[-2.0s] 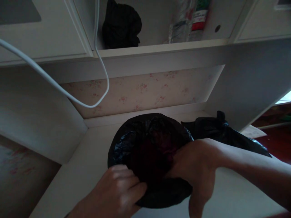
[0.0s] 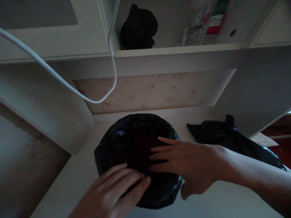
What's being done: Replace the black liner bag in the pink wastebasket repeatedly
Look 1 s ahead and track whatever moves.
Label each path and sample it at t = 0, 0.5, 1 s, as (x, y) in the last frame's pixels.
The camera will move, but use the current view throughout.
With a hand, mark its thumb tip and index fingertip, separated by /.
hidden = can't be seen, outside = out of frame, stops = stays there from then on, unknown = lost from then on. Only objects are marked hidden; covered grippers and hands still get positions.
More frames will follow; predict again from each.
pink plastic wastebasket: (139, 159) (142, 160) (145, 160)
empty black liner bag: (138, 157) (141, 161) (143, 161)
left hand: (140, 206)/(147, 179) (125, 198)/(131, 180) (114, 190)/(129, 196)
right hand: (183, 202)/(150, 171) (180, 197)/(164, 180) (176, 190)/(177, 184)

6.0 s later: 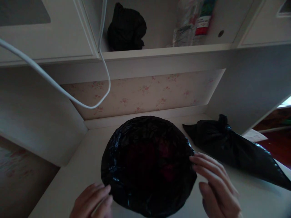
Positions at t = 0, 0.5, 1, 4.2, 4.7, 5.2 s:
pink plastic wastebasket: (148, 163) (148, 163) (151, 162) (164, 143) (164, 143) (164, 155)
empty black liner bag: (148, 165) (148, 165) (151, 164) (105, 159) (98, 167) (98, 167)
black liner bag containing trash: (230, 147) (230, 147) (230, 147) hidden hidden (171, 101)
right hand: (197, 179)/(191, 165) (202, 162)/(194, 151) (177, 181)/(187, 158) unknown

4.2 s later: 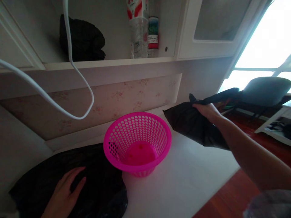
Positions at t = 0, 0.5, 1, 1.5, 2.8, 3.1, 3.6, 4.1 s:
pink plastic wastebasket: (138, 144) (138, 144) (137, 158) (135, 169) (132, 173) stops
empty black liner bag: (75, 182) (59, 197) stops
black liner bag containing trash: hidden hidden (135, 106) (133, 136) (138, 150) (137, 151) (134, 154) (130, 154)
left hand: (83, 176)/(83, 169) (120, 176)/(124, 159) (122, 174)/(127, 168) (118, 171)/(123, 166) (138, 145)/(134, 143) (121, 146)/(129, 146) (115, 148)/(123, 145) (111, 149)/(119, 148)

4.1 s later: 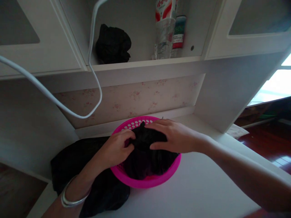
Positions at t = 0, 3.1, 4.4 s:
pink plastic wastebasket: (146, 167) (146, 167) (144, 155)
left hand: (130, 144)/(138, 144) (99, 185)/(94, 169) (118, 142)/(117, 140)
right hand: (151, 145)/(144, 128) (189, 151)/(190, 147) (162, 118)/(160, 115)

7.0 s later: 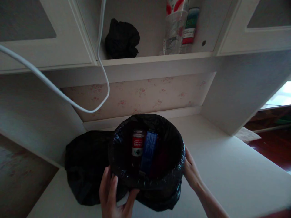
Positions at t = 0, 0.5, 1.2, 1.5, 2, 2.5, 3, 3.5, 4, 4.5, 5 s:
pink plastic wastebasket: (146, 159) (147, 157) (143, 154) (143, 152) (134, 161) stops
black liner bag containing trash: (146, 160) (147, 159) (145, 157) (145, 156) (146, 158) (149, 162) (141, 154) (141, 144) (142, 135) (134, 130) (134, 148)
right hand: (180, 150)/(175, 147) (180, 177)/(183, 160) (167, 179)/(163, 178) (166, 180)/(161, 176) (170, 175)/(167, 168) (181, 181)/(192, 153) (172, 153)/(178, 132) (167, 125)/(161, 128) (162, 107)/(164, 104) (173, 126)/(170, 93) (145, 148)/(140, 149)

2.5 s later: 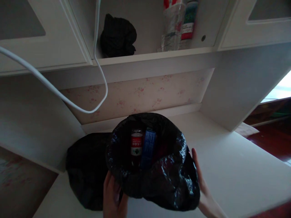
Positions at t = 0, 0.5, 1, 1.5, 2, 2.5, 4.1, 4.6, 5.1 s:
pink plastic wastebasket: (148, 157) (148, 157) (148, 157) (148, 157) (148, 157) (148, 157) hidden (138, 125) (138, 125)
black liner bag containing trash: (152, 162) (143, 155) (143, 145) (143, 135) (136, 131) (136, 150) hidden (134, 178) (140, 175)
left hand: (123, 184)/(116, 173) (106, 180)/(106, 178) (110, 141)/(112, 138) (112, 118)/(106, 113) (90, 134)/(76, 130) (116, 131)/(110, 127) unknown
right hand: (186, 181)/(195, 152) (176, 153)/(180, 130) (169, 124)/(162, 128) (162, 106)/(164, 102) (176, 125)/(171, 91) (147, 149)/(142, 150) unknown

